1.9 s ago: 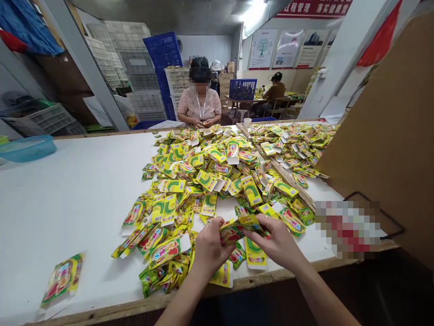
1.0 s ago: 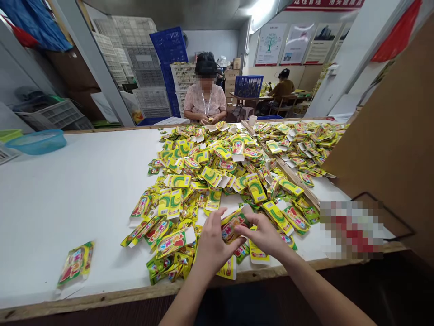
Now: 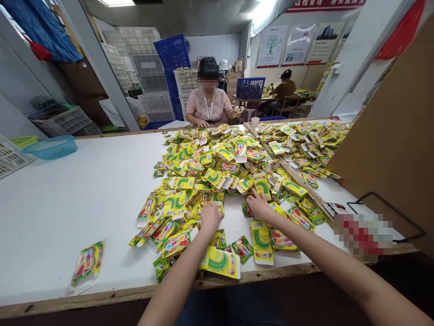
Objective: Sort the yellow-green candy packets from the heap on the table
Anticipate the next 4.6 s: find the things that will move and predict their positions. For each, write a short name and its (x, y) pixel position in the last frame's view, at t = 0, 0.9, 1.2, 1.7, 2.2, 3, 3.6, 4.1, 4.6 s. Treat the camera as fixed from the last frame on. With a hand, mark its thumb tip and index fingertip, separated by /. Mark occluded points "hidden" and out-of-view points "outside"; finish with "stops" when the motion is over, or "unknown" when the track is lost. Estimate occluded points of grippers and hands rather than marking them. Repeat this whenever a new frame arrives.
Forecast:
small candy sachets: hidden (245, 209) (268, 212) (246, 228) (260, 216) (246, 221) hidden hidden hidden
yellow-green candy box: hidden hidden (236, 214) (233, 214) (220, 228) (231, 230) (232, 227) (225, 224) (228, 227)
left hand: (220, 214)/(214, 207) (241, 210)/(236, 208) (229, 221)/(232, 210) (231, 220)/(231, 216) (226, 233)/(218, 223) (232, 230)/(226, 220) (236, 231)/(226, 219) (230, 234)/(219, 215) (234, 238)/(224, 220)
right hand: (253, 210)/(244, 207) (246, 210)/(244, 210) (268, 211)/(265, 211) (242, 234)/(235, 229) (259, 216)/(253, 214) (243, 226)/(240, 227) (234, 224)/(235, 222) (234, 220)/(233, 218) (226, 231)/(225, 232)

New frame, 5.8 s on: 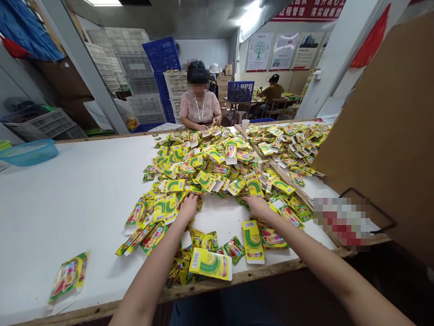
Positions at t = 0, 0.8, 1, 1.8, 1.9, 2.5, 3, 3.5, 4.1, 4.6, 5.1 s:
small candy sachets: hidden (219, 210) (227, 214) (256, 225) (252, 223) (243, 209) (232, 220) (222, 211) hidden hidden hidden
yellow-green candy box: hidden hidden hidden (201, 186) (204, 198) (221, 227) (225, 236) (217, 228) (215, 225) (231, 246) hidden
left hand: (194, 204)/(199, 198) (218, 206)/(214, 212) (224, 210)/(219, 217) (201, 189)/(203, 190) (203, 201)/(204, 198) (229, 234)/(218, 218) (231, 245)/(224, 221) (225, 233)/(214, 213) (222, 234)/(213, 209) (224, 247)/(219, 233) (228, 260)/(226, 244)
right hand: (248, 206)/(243, 205) (224, 200)/(218, 209) (228, 209)/(224, 212) (256, 220)/(254, 221) (251, 220)/(250, 223) (240, 212)/(239, 204) (228, 227)/(227, 227) (220, 214)/(224, 202) (214, 224)/(217, 224) (233, 235)/(232, 225) (257, 204)/(255, 207)

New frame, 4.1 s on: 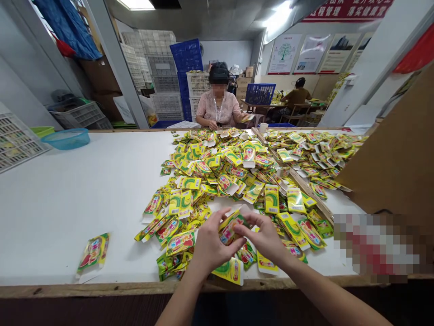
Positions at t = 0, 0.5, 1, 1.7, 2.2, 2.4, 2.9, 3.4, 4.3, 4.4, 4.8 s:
yellow-green candy box: (233, 226) (246, 251) hidden hidden hidden hidden hidden hidden hidden hidden hidden
small candy sachets: hidden hidden hidden hidden (238, 218) (247, 225) (276, 233) (264, 206) (251, 216) (249, 213) (243, 204)
yellow-green candy box: hidden hidden hidden hidden hidden hidden hidden (242, 215) (242, 226) (240, 224) (238, 224)
left hand: (239, 237)/(231, 210) (239, 250)/(233, 236) (242, 265)/(240, 247) (208, 216)/(208, 211) (235, 215)/(231, 218) (241, 220)/(239, 225) (226, 184)/(234, 182) (243, 223)/(238, 211) (239, 230)/(238, 218) (236, 231)/(236, 217) (245, 233)/(236, 217)
right hand: (232, 226)/(234, 226) (249, 240)/(247, 229) (273, 212)/(271, 214) (269, 210)/(264, 207) (246, 215)/(240, 212) (246, 223)/(242, 218) (273, 234)/(269, 229) (262, 209)/(263, 202) (254, 220)/(248, 225) (251, 220)/(246, 225) (242, 208)/(246, 206)

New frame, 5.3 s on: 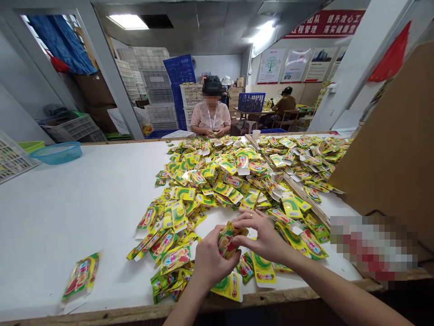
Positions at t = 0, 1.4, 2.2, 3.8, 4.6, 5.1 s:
yellow-green candy box: (231, 240) (248, 246) hidden hidden hidden hidden
small candy sachets: hidden hidden hidden (287, 231) (273, 215) (253, 231)
yellow-green candy box: (263, 268) (263, 268) (263, 268) (266, 261) (239, 236) (244, 249)
left hand: (236, 249)/(230, 232) (228, 258)/(223, 245) (203, 221)/(196, 216) (256, 251)/(271, 236) (252, 243)/(235, 221) (243, 256)/(240, 233)
right hand: (231, 235)/(230, 231) (252, 240)/(256, 238) (281, 229)/(272, 234) (280, 231)/(282, 235) (272, 213)/(272, 211) (248, 231)/(258, 242)

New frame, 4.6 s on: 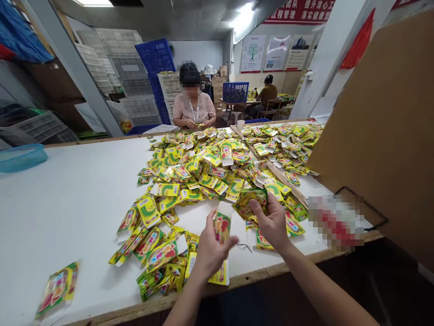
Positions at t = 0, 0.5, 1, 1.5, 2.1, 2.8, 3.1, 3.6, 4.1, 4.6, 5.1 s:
small candy sachets: (252, 201) (234, 218) (221, 217) hidden hidden hidden hidden hidden hidden hidden hidden
yellow-green candy box: (222, 225) (226, 237) (216, 234) (215, 234) (213, 229) (208, 226) (220, 238) hidden hidden hidden hidden
small candy sachets: hidden hidden hidden hidden hidden hidden hidden hidden hidden (259, 185) (207, 222)
left hand: (234, 231)/(219, 211) (227, 243)/(223, 223) (226, 240)/(216, 223) (227, 238)/(215, 221) (220, 234)/(212, 218) (210, 224)/(208, 218) (215, 240)/(209, 227) (215, 249)/(208, 232) (181, 217)/(172, 212) (180, 220)/(180, 214) (208, 222)/(205, 224)
right hand: (251, 199)/(252, 197) (228, 220)/(238, 229) (220, 216)/(222, 219) (215, 218)/(219, 222) (215, 227)/(218, 228) (215, 221)/(221, 209) (223, 229)/(228, 228) (256, 189)/(261, 190) (253, 198)/(256, 198) (257, 188)/(256, 191) (210, 219)/(208, 222)

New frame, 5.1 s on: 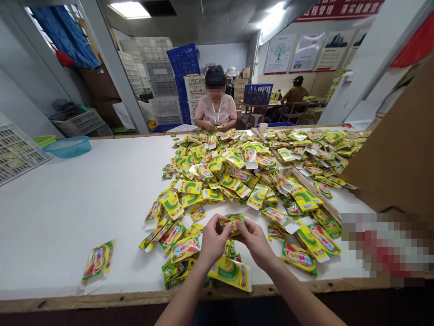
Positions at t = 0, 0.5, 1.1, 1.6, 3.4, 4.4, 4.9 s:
small candy sachets: (233, 225) (262, 243) (250, 227) (243, 227) hidden hidden hidden
yellow-green candy box: hidden hidden (228, 227) (229, 239) (304, 157) hidden hidden
small green candy sachet: hidden hidden hidden hidden hidden (233, 236) (243, 231)
left hand: (233, 225)/(230, 226) (206, 192)/(197, 186) (224, 226)/(221, 221) (228, 248)/(226, 225) (181, 267)/(183, 255) (183, 273)/(184, 265) (192, 258)/(192, 261)
right hand: (237, 222)/(232, 225) (259, 238)/(256, 236) (250, 227)/(245, 222) (241, 231)/(240, 230) (231, 233)/(235, 223) (236, 236)/(236, 239) (240, 227)/(240, 225)

